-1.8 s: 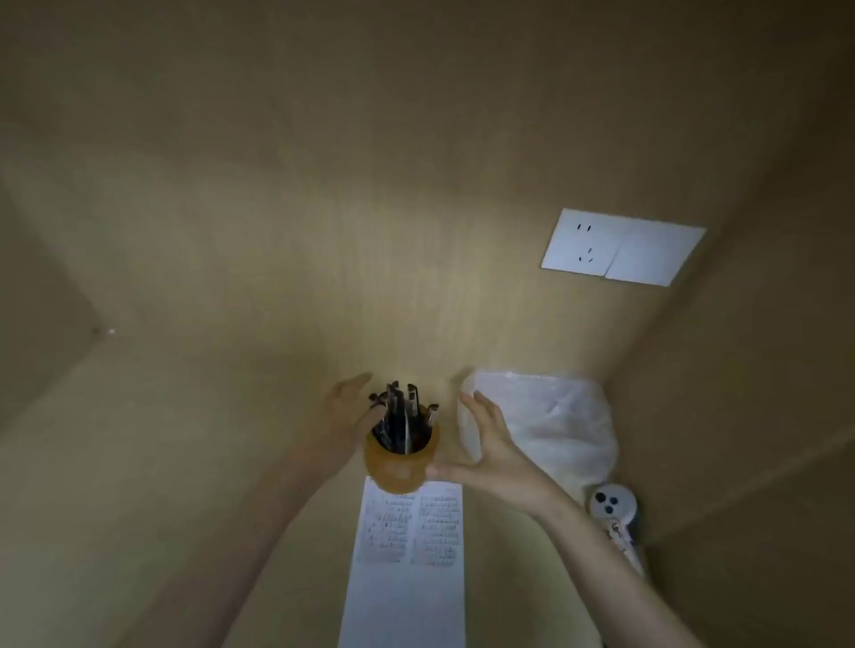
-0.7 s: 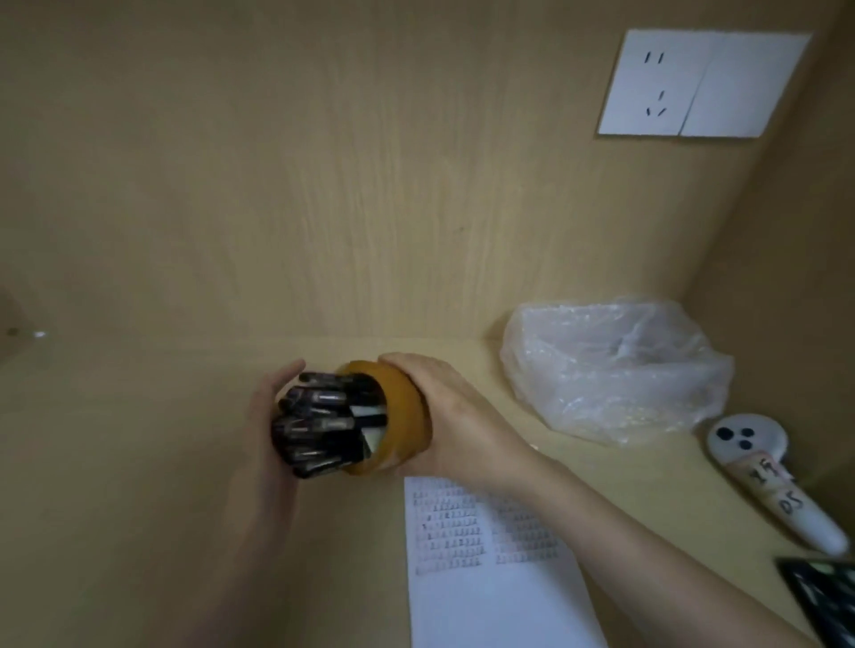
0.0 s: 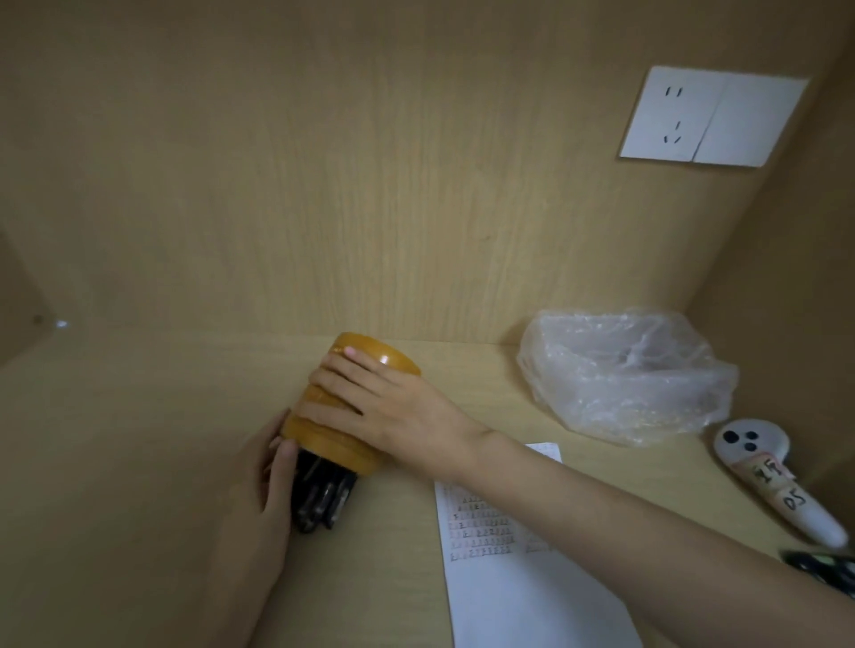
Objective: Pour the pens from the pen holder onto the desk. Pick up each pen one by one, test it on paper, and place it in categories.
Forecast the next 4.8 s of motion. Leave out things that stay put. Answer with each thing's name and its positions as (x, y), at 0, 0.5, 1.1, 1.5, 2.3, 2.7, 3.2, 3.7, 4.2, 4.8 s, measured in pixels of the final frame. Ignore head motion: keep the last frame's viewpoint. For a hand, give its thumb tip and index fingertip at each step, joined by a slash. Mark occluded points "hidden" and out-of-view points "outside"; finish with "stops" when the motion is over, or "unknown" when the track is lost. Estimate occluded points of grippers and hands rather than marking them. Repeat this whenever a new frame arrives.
orange bamboo pen holder: (351, 404) (360, 358) (395, 329) (363, 353) (471, 364) (468, 370) stops
bunch of black gel pens: (321, 492) (316, 468) (314, 467) (302, 491) stops
red pen with black grip: hidden hidden hidden hidden (326, 454) (326, 454) (321, 456) (472, 487) (504, 484) (502, 495)
white paper with handwriting: (524, 559) (524, 559) (524, 559) (524, 559) (524, 559) (524, 559) (518, 565) (520, 583) stops
left hand: (290, 430)/(301, 405) (315, 453)/(293, 429) (319, 471)/(296, 431) (362, 433)/(348, 419) (311, 485)/(306, 441) (314, 494)/(319, 456) (301, 484)/(316, 447) (460, 514)/(465, 470) (489, 498)/(496, 524) (481, 499)/(501, 534)
right hand: (357, 402)/(302, 392) (374, 364)/(314, 349) (418, 348)/(353, 317) (371, 372)/(329, 321) (441, 389)/(493, 328) (432, 395)/(487, 342) (469, 548)/(475, 488) (489, 489)/(470, 473) (504, 455)/(510, 480) (508, 476)/(505, 489)

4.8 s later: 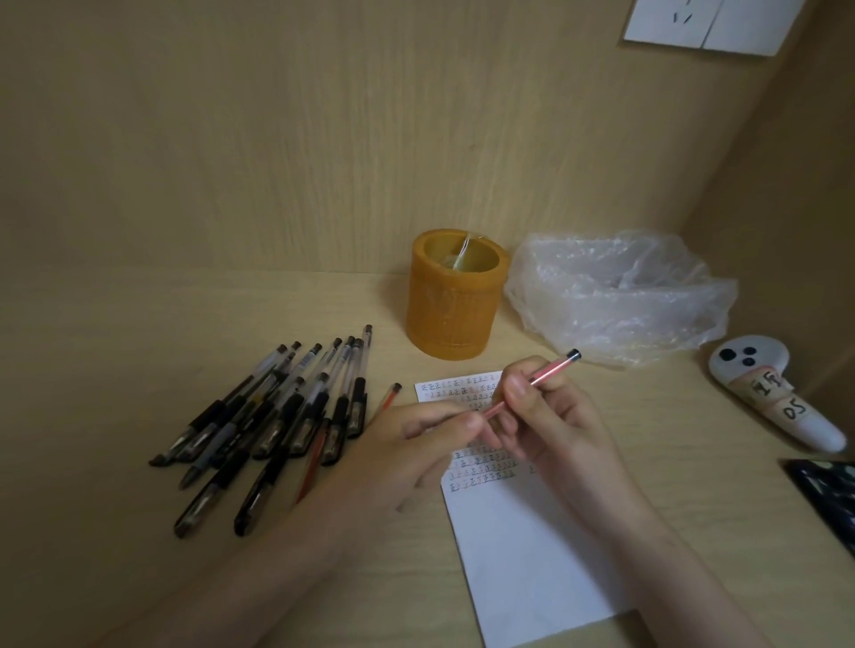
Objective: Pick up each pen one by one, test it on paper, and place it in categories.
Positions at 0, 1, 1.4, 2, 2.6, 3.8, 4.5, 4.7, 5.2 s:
red pen with black grip: (500, 406) (568, 377) (587, 383) (547, 434) (542, 441) stops
white paper with handwriting: (517, 497) (517, 497) (517, 497) (531, 479) stops
left hand: (477, 410)/(500, 447) (492, 444)/(475, 431) (495, 523)/(473, 432) (512, 519)/(480, 427) (512, 521)/(477, 435) stops
right hand: (509, 377)/(503, 399) (568, 352)/(580, 386) (587, 363)/(569, 355) (470, 429)/(506, 472) (473, 434)/(501, 477) (481, 441)/(509, 478) stops

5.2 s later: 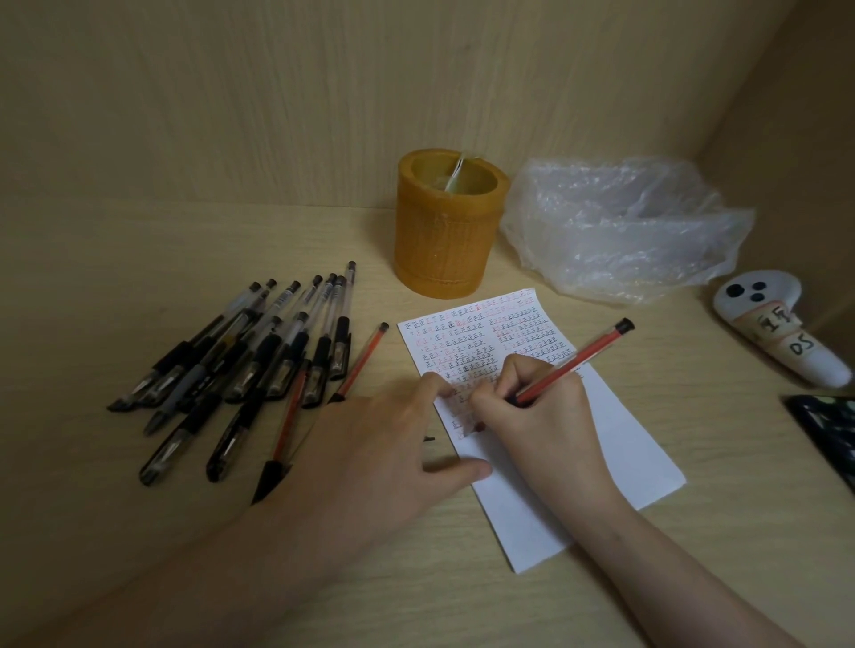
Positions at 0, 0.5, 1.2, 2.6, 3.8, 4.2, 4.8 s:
red pen with black grip: (548, 379) (589, 368) (544, 309) (485, 339) (492, 319) stops
red pen with black grip: (343, 387) (343, 387) (343, 387) (343, 387) (430, 341) (472, 339) (534, 357)
left hand: (511, 459)/(473, 374) (508, 448)/(478, 361) (457, 374)/(470, 276) (464, 367)/(459, 394) (454, 357)/(440, 356) (451, 359)/(448, 363) (500, 421)/(472, 396)
right hand: (473, 386)/(505, 416) (488, 343)/(520, 383) (497, 292)/(509, 330) (456, 325)/(468, 351) (433, 316)/(436, 367) (516, 295)/(484, 317) (512, 328)/(469, 318)

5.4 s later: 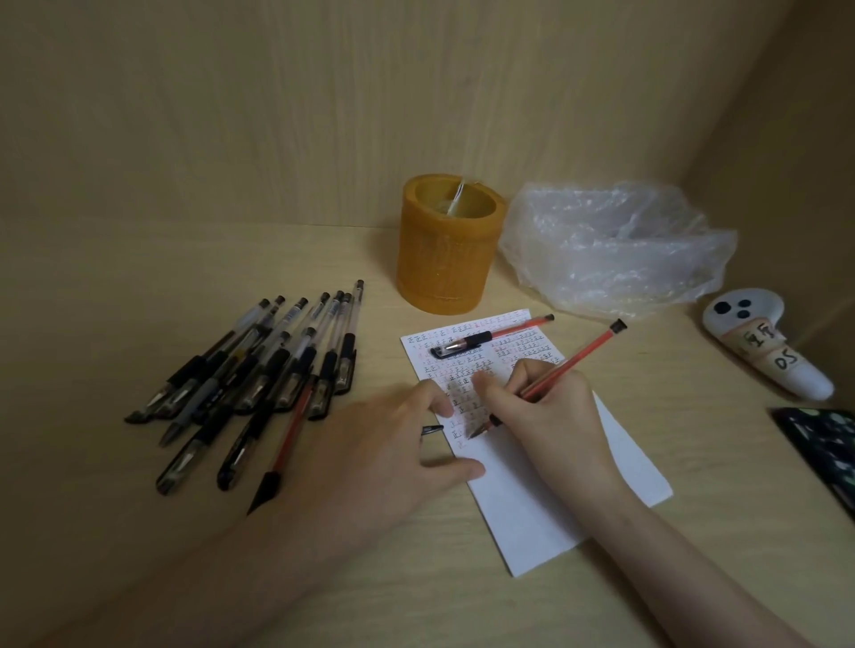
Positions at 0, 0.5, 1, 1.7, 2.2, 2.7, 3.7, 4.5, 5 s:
red pen with black grip: (548, 379) (547, 384) (545, 383) (547, 386) (548, 385) (547, 388) (550, 386) (584, 368) (551, 388)
left hand: (496, 460)/(459, 403) (496, 459)/(460, 404) (495, 461)/(462, 405) (494, 460)/(462, 407) (495, 459)/(462, 407) (494, 460)/(463, 405) (493, 459)/(464, 406) (445, 397)/(460, 357) (488, 466)/(462, 412)
right hand: (475, 375)/(511, 415) (485, 382)/(515, 416) (484, 383)/(510, 417) (485, 393)/(514, 420) (488, 390)/(514, 418) (484, 393)/(512, 422) (487, 394)/(512, 417) (529, 337)/(525, 372) (481, 383)/(513, 421)

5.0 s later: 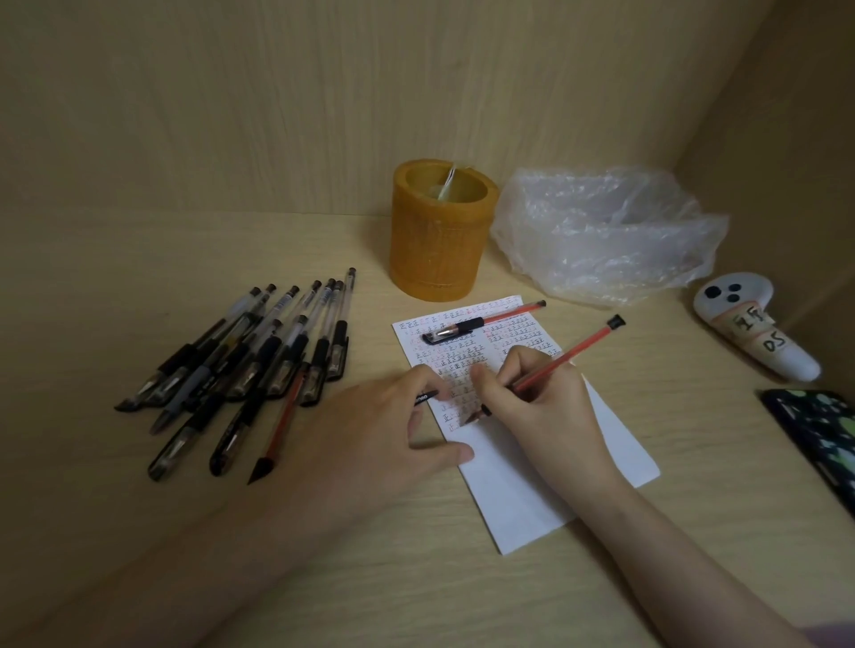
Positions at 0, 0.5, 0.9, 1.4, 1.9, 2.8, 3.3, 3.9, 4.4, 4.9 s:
red pen with black grip: (542, 371) (539, 374) (545, 371) (591, 345) (536, 362) (496, 323) (473, 332) stops
red pen with black grip: (271, 452) (271, 452) (271, 452) (271, 452) (271, 452) (257, 483) (248, 501) (344, 370) (422, 365) (458, 352)
left hand: (480, 449)/(454, 396) (479, 447)/(457, 397) (479, 446)/(457, 395) (434, 370)/(453, 322) (475, 397)/(468, 308) (429, 328)/(408, 327) (320, 360)/(283, 377) (361, 360)/(335, 370) (467, 361)/(436, 349) (448, 363)/(463, 377)
right hand: (473, 367)/(505, 404) (466, 374)/(502, 410) (471, 371)/(505, 406) (555, 305)/(530, 339) (499, 332)/(516, 374) (483, 305)/(470, 323) (494, 336)/(478, 346) (495, 335)/(486, 321) (455, 336)/(430, 356) (531, 302)/(505, 309)

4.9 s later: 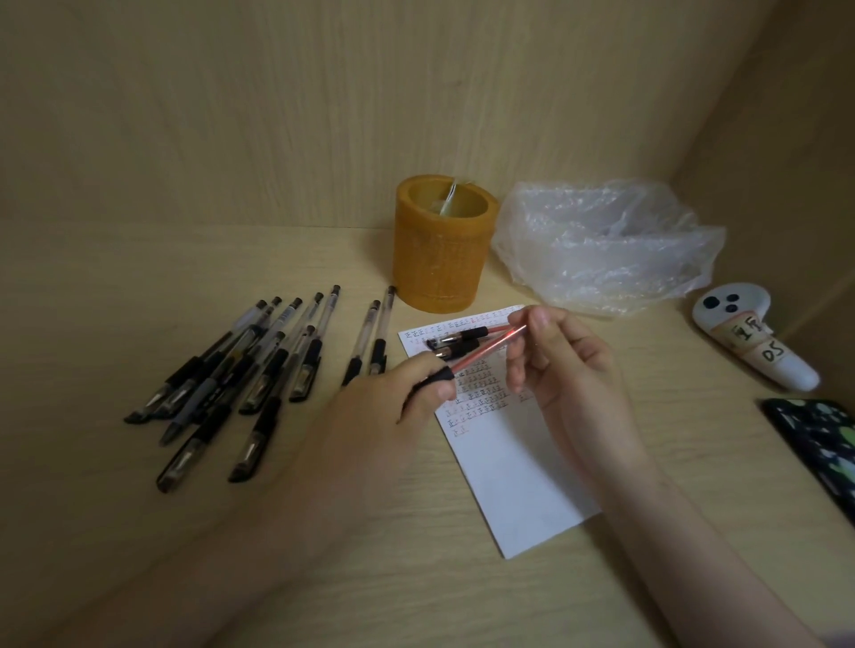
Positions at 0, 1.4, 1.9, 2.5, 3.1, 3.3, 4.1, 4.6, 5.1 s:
red pen with black grip: (461, 365) (545, 372) (541, 374) (546, 373) (545, 373) (544, 373) (545, 374) (547, 373) (563, 356)
left hand: (451, 375)/(466, 389) (492, 444)/(466, 387) (491, 443)/(465, 387) (491, 445)/(466, 391) (488, 447)/(462, 394) (488, 445)/(462, 392) (489, 446)/(463, 391) (492, 445)/(463, 390) (452, 392)/(467, 346)
right hand: (532, 315)/(506, 322) (476, 376)/(503, 411) (473, 376)/(500, 412) (478, 377)/(504, 412) (478, 381)/(505, 412) (479, 382)/(506, 412) (476, 383)/(503, 413) (481, 389)/(510, 411) (532, 319)/(491, 342)

